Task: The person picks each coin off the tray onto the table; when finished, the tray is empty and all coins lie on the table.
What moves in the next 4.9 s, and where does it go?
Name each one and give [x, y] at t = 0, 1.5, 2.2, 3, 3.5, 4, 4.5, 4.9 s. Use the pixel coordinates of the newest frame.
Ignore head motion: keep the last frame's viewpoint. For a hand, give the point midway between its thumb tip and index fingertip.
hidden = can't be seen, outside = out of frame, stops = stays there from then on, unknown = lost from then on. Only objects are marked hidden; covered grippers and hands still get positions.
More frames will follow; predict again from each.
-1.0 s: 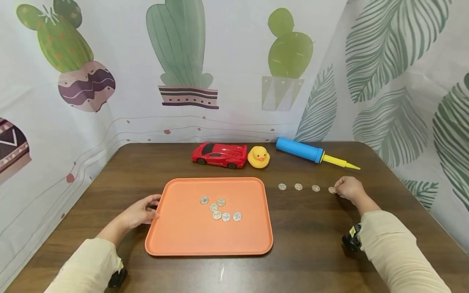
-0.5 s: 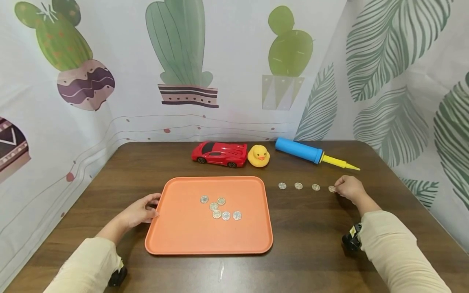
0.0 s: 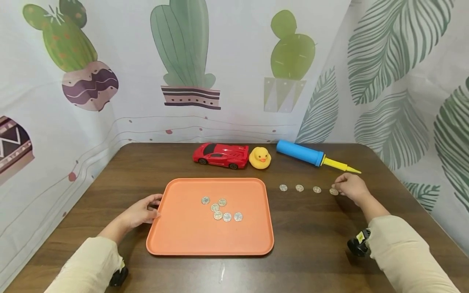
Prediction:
silver coin: [238, 217] [238, 217] [238, 217] [239, 218] [243, 218] [260, 210] [284, 201] [292, 201]
right hand: [336, 185] [256, 205] [238, 216] [239, 220] [244, 217] [261, 208] [286, 199] [294, 199]

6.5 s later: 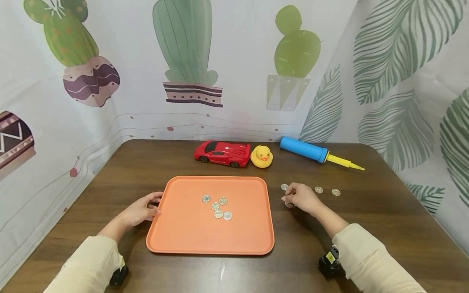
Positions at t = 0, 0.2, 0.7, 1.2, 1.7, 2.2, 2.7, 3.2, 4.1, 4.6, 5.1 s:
silver coin: [223, 201] [223, 201] [223, 201] [223, 201] [223, 201] [223, 201] [224, 200] [232, 193] [271, 191] [298, 197] [305, 201]
right hand: [286, 197] [279, 195] [258, 194] [238, 197] [228, 199] [223, 201] [226, 200] [236, 192] [273, 191] [301, 196] [308, 200]

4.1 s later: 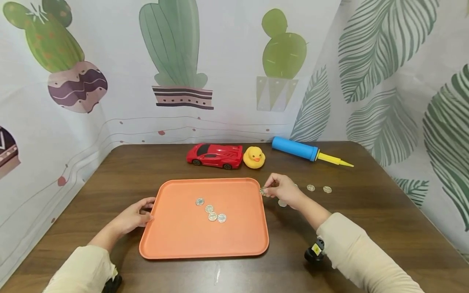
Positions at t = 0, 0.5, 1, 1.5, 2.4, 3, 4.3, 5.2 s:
silver coin: [264, 191] [290, 195] [297, 199] stops
right hand: [266, 191] [293, 195] [301, 198] [304, 199] [276, 192] [236, 192] [200, 202] [201, 195]

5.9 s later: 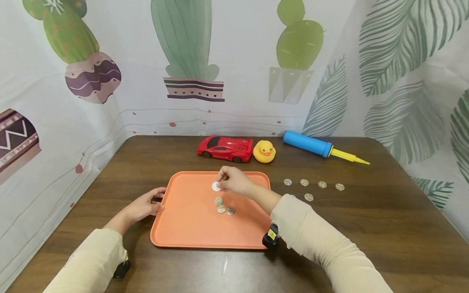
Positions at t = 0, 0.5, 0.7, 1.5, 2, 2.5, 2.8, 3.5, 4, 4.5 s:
silver coin: [216, 186] [240, 187] [255, 187] [317, 196] [328, 199] stops
right hand: [218, 184] [243, 184] [257, 184] [320, 195] [331, 197] [332, 198] [332, 199] [315, 190] [284, 195] [255, 199]

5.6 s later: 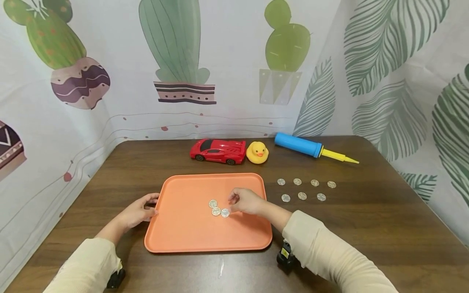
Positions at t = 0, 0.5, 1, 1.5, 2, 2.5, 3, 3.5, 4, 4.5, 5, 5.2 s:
silver coin: [225, 212] [225, 213] [226, 214] [234, 206] [257, 201] [284, 199] [319, 192] [339, 195] [341, 198] stops
right hand: [229, 206] [226, 214] [226, 214] [237, 205] [260, 202] [288, 199] [322, 191] [342, 194] [344, 200] [344, 201] [336, 191] [323, 188]

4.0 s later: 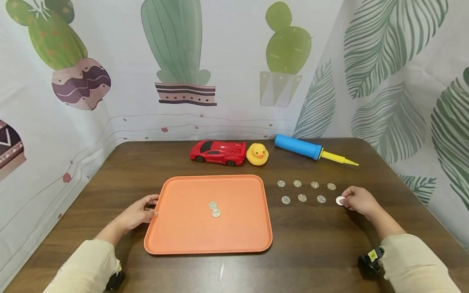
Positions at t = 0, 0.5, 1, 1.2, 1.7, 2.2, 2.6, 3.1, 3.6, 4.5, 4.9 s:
right hand: [344, 202] [344, 203] [335, 193] [323, 190] [289, 189] [255, 196] [235, 205] [218, 212] [216, 215] [221, 220] [224, 217]

